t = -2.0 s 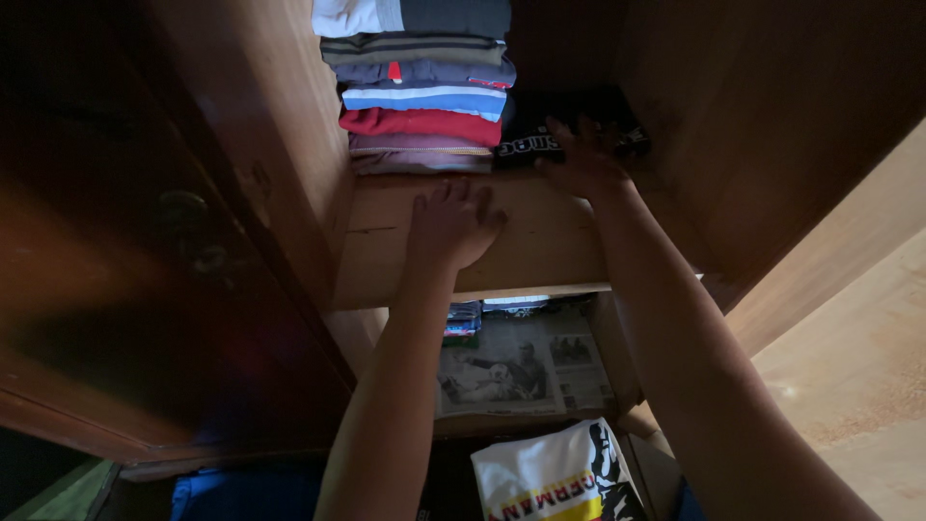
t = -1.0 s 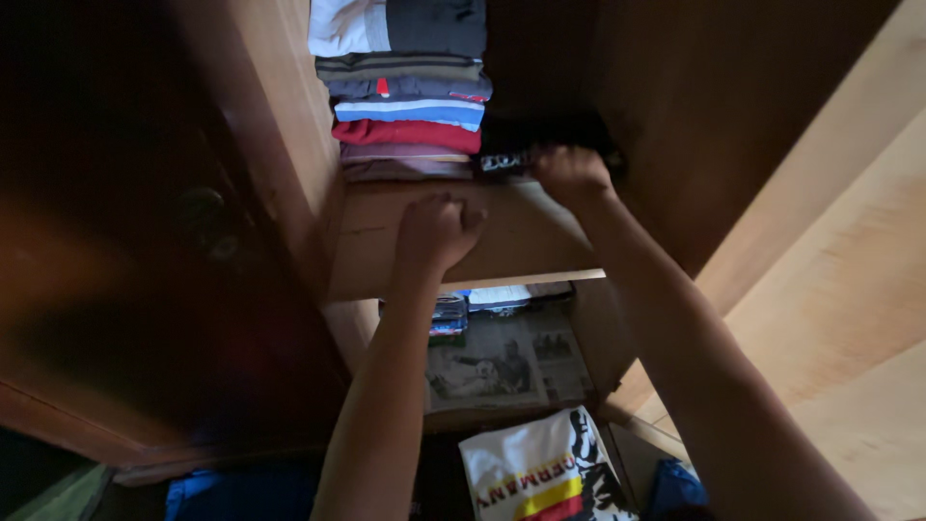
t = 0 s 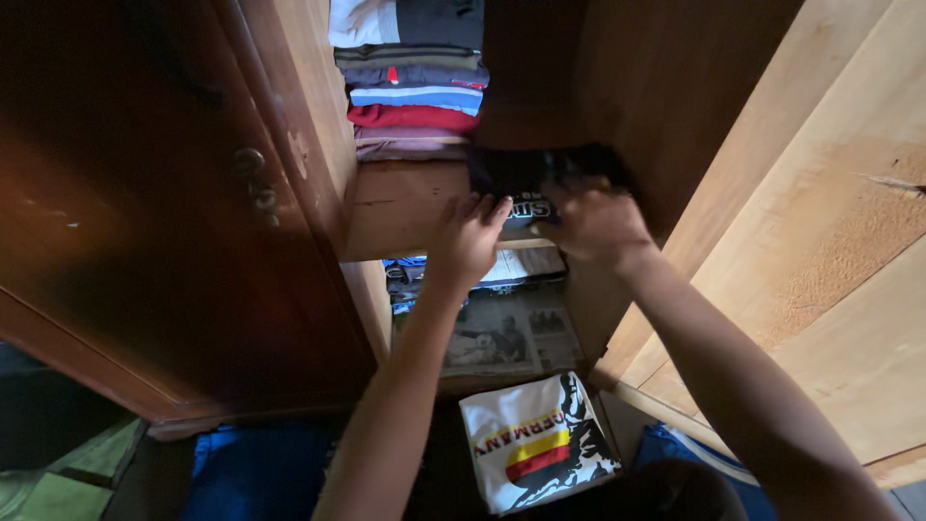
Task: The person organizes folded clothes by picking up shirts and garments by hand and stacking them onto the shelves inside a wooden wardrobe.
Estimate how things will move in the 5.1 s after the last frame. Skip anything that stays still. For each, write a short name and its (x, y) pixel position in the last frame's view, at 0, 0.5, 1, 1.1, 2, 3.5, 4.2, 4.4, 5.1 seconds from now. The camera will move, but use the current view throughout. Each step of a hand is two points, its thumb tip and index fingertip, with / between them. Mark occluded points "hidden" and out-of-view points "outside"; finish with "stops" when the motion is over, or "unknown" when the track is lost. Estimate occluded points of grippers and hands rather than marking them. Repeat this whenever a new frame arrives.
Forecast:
black T-shirt with white lettering: (547, 188) (514, 202) (429, 204) (420, 203) (414, 225) (451, 251) stops
left hand: (489, 226)/(505, 195) (446, 223)/(467, 206) (385, 236)/(380, 208) (373, 233)/(367, 207) (350, 288)/(338, 232) (489, 445)/(467, 424) (484, 460)/(465, 447) (488, 470)/(482, 466) (478, 460)/(479, 453)
right hand: (538, 229)/(547, 185) (521, 246)/(539, 187) (456, 245)/(466, 189) (444, 244)/(456, 189) (468, 285)/(460, 217) (561, 440)/(578, 414) (572, 442)/(590, 429) (579, 448)/(590, 452) (610, 447)/(580, 425)

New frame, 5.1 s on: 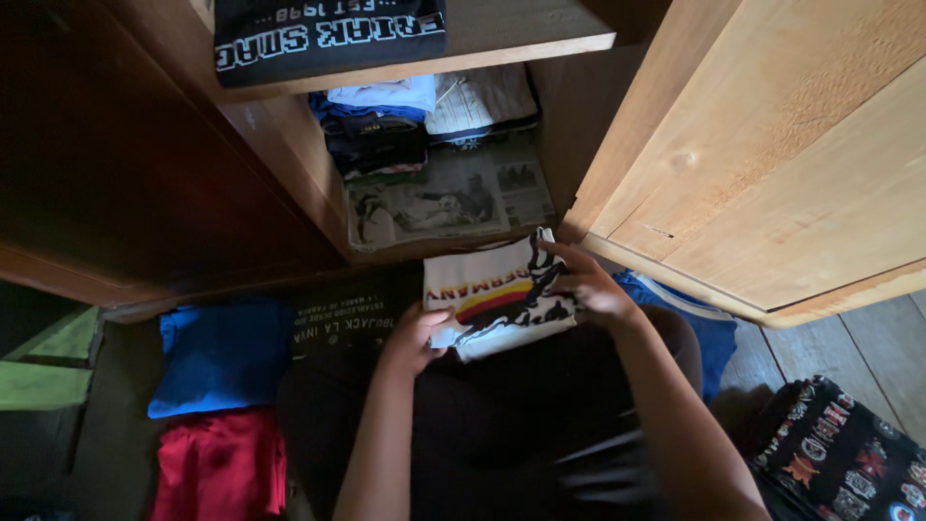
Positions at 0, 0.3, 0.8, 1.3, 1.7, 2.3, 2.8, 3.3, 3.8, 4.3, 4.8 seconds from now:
white Germany print T-shirt: (496, 294) (495, 290) (507, 271) (506, 1) outside outside outside outside outside outside outside
left hand: (446, 307)/(448, 302) (435, 299)/(450, 284) (433, 293)/(437, 229) (394, 38)/outside outside outside outside outside outside outside outside
right hand: (572, 283)/(545, 266) (569, 291)/(542, 277) (589, 286)/(562, 220) (640, 32)/outside outside outside outside outside outside outside (512, 7)/outside

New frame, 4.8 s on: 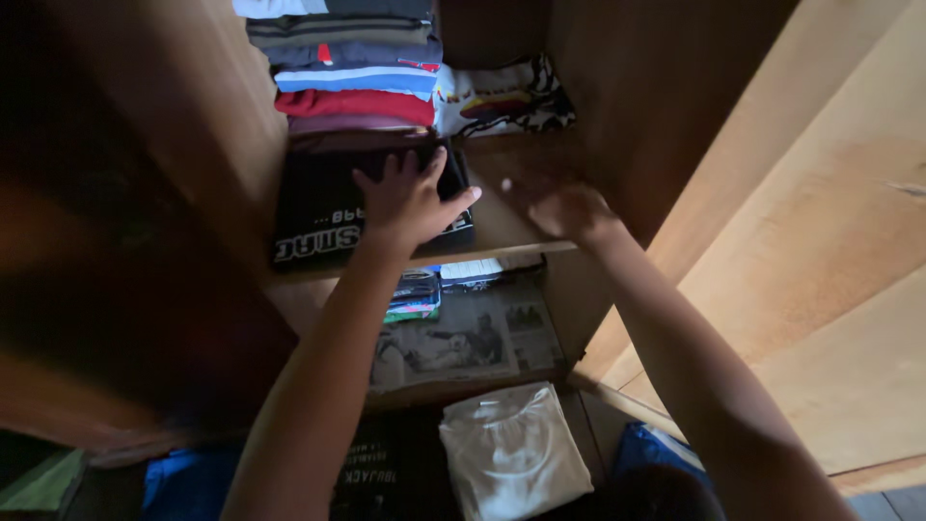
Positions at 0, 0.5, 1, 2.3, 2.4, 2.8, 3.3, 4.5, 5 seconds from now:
plain white shirt: (512, 452) (512, 452) (508, 461) (490, 470) (489, 468) (488, 466) (500, 468) (525, 471) (546, 371)
left hand: (477, 198)/(440, 151) (466, 289)/(433, 240) (468, 449)/(431, 443) (465, 497)/(460, 480) (465, 498)/(460, 481) (462, 498)/(453, 478) (462, 492)/(458, 485) outside/(446, 444) (457, 429)/(463, 376)
right hand: (521, 208)/(510, 181) (531, 305)/(535, 266) (544, 438)/(555, 412) (527, 502)/(533, 484) (522, 512)/(527, 488) (517, 502)/(525, 473) (558, 479)/(558, 455) (600, 512)/(593, 441) (649, 437)/(642, 347)

